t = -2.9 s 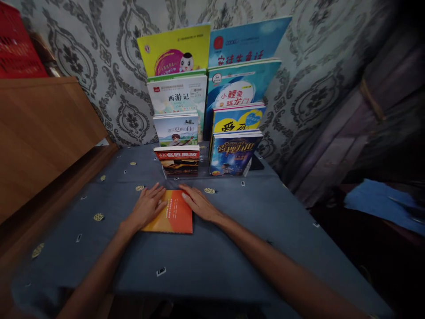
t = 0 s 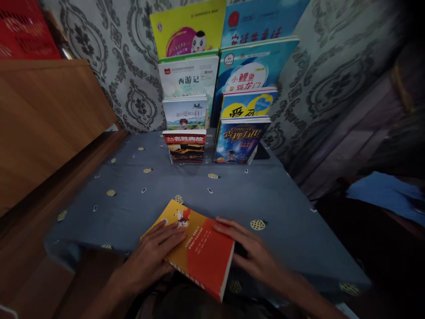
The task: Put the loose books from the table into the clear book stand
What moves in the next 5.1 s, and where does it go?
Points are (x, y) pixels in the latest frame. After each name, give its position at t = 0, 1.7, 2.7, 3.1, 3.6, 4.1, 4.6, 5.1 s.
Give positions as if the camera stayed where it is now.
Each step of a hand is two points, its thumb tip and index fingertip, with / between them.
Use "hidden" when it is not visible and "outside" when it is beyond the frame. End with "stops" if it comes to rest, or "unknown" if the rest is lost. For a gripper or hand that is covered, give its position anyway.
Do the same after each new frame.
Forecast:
orange and yellow paperback book: (193, 245) (189, 195) stops
left hand: (177, 260)/(188, 235) (176, 181)/(178, 173) (186, 184)/(188, 174) (200, 211)/(211, 204) (201, 216)/(212, 213) (194, 222)/(193, 197) (190, 218)/(184, 194) (193, 219)/(184, 194)

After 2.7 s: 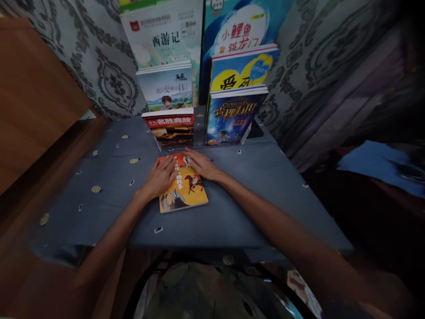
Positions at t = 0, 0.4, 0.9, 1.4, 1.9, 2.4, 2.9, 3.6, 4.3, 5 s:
left hand: (177, 172)/(178, 160) (193, 199)/(204, 190) (195, 204)/(205, 199) (188, 210)/(185, 185) (184, 207)/(175, 182) (186, 207)/(175, 183) (185, 210)/(175, 183) (172, 166)/(163, 156) (161, 162)/(157, 155) (156, 151)/(158, 154)
right hand: (186, 159)/(180, 153) (185, 159)/(180, 154) (183, 164)/(180, 157) (184, 166)/(180, 158) (176, 190)/(172, 179) (173, 177)/(169, 166) (176, 164)/(181, 151) (179, 167)/(182, 154) (184, 167)/(183, 156) (189, 153)/(184, 154)

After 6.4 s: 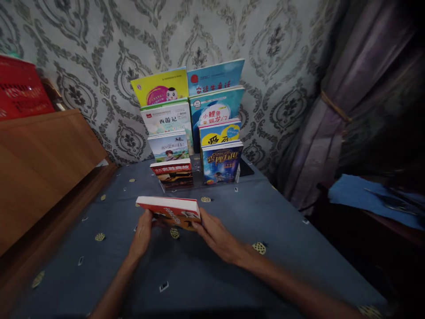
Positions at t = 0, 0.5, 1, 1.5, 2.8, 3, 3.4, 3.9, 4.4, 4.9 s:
orange and yellow paperback book: (171, 213) (171, 212) (171, 225) (171, 225) (166, 200) (167, 186) (167, 169) (171, 168) stops
left hand: (148, 209)/(160, 207) (152, 207)/(166, 213) (154, 218)/(163, 216) (154, 217)/(164, 216) (151, 197)/(156, 184) (147, 188)/(157, 177) (148, 171)/(158, 166) (151, 169)/(159, 164) (154, 169)/(162, 167) (155, 166)/(159, 168)
right hand: (194, 223)/(188, 220) (196, 218)/(191, 218) (197, 232)/(186, 220) (196, 232)/(186, 220) (186, 206)/(182, 190) (187, 193)/(182, 180) (188, 173)/(182, 166) stops

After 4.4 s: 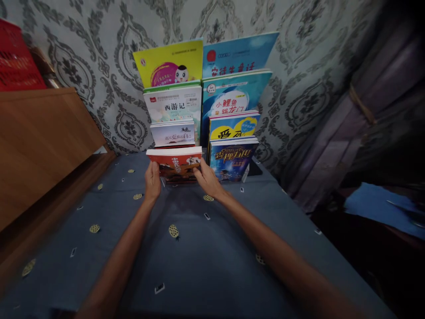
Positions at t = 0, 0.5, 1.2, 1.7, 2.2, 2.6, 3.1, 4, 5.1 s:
left hand: (154, 162)/(164, 160) (156, 158)/(160, 161) (162, 162)/(158, 152) (163, 164)/(157, 150) (162, 164)/(157, 145) (160, 160)/(166, 145) (162, 159)/(161, 145) (161, 159)/(159, 144) (161, 162)/(162, 153)
right hand: (194, 168)/(189, 161) (194, 167)/(189, 160) (194, 172)/(193, 163) (193, 176)/(193, 165) (193, 176)/(193, 164) (192, 171)/(192, 155) (191, 171)/(192, 155) (188, 155)/(188, 141) (189, 168)/(196, 150)

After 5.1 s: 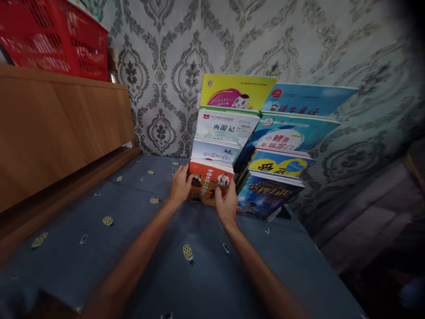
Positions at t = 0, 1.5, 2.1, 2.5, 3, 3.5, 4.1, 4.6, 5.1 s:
left hand: (190, 174)/(193, 165) (191, 175)/(192, 171) (185, 172)/(189, 159) (183, 173)/(188, 168) (186, 174)/(191, 172) (186, 174)/(190, 175) (189, 170)/(193, 155) stops
right hand: (217, 189)/(229, 173) (218, 196)/(218, 193) (218, 195)/(217, 189) (223, 203)/(220, 197) (215, 202)/(212, 197) (211, 201)/(211, 202) (219, 191)/(226, 175) (222, 189)/(228, 168) (231, 192)/(235, 173)

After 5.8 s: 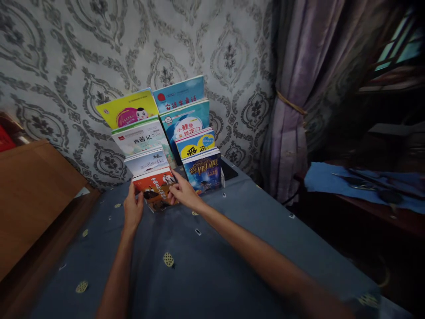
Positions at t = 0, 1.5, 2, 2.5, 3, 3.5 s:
left hand: (142, 191)/(136, 178) (128, 165)/(122, 157) (126, 164)/(126, 157) (118, 146)/(118, 135) (118, 148)/(115, 137) (132, 119)/(131, 103)
right hand: (170, 189)/(167, 168) (160, 164)/(165, 147) (156, 161)/(160, 145) (154, 145)/(160, 129) (156, 146)/(160, 130) (176, 138)/(176, 123)

